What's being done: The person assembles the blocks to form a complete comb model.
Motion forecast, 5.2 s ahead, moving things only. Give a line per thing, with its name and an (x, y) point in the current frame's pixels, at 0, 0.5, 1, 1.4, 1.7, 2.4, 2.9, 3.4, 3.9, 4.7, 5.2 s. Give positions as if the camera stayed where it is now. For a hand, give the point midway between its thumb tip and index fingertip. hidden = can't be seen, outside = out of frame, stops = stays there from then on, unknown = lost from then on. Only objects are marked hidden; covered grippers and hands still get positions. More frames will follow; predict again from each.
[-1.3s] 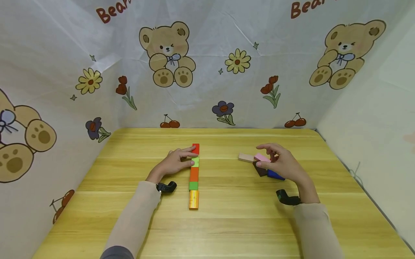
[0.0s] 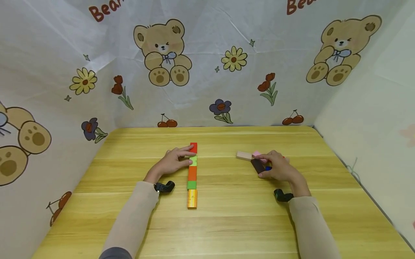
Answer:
dark purple block: (258, 166) (258, 166) (256, 165) (254, 160) (250, 157) (226, 165) (210, 179) (197, 203) (193, 215) stops
right hand: (260, 167) (259, 166) (258, 166) (255, 161) (251, 159) (228, 167) (210, 181) (196, 205) (192, 220) stops

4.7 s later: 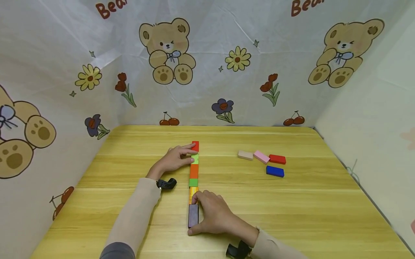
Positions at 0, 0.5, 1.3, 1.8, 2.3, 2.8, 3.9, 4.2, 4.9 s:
right hand: (192, 221) (193, 220) (196, 213) (209, 180) (227, 153) (246, 137) (253, 151) (252, 155) (253, 157)

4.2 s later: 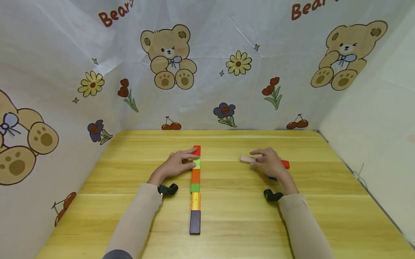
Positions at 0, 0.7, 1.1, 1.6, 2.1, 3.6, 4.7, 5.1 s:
beige wooden block: (248, 160) (248, 160) (246, 160) (241, 157) (234, 144) (209, 148) stops
right hand: (254, 159) (255, 162) (254, 161) (248, 158) (241, 146) (214, 149) stops

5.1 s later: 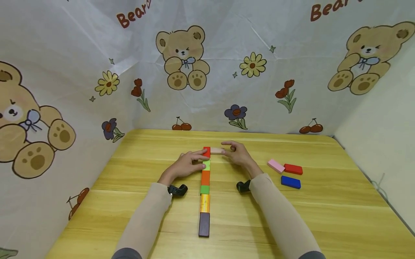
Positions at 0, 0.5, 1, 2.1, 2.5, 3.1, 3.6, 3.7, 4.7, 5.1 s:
right hand: (224, 148) (230, 140) (243, 146) (288, 156) (296, 172) (298, 180) (297, 183) stops

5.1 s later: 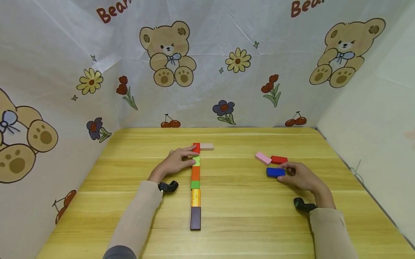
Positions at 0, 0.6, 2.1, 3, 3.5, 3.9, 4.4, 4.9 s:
blue block: (276, 173) (272, 163) (226, 149) (209, 157) (208, 161) stops
right hand: (281, 174) (277, 165) (230, 151) (213, 159) stops

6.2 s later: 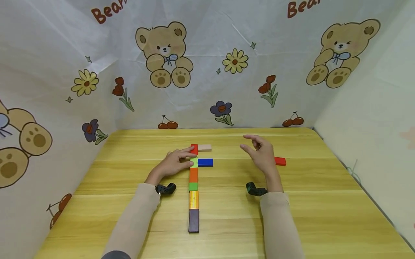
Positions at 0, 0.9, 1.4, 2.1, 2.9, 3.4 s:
pink block: (261, 159) (261, 159) (262, 159) (261, 158) (258, 148) (248, 145)
right hand: (244, 142) (266, 156) (267, 161) (267, 161) (263, 151) (254, 147)

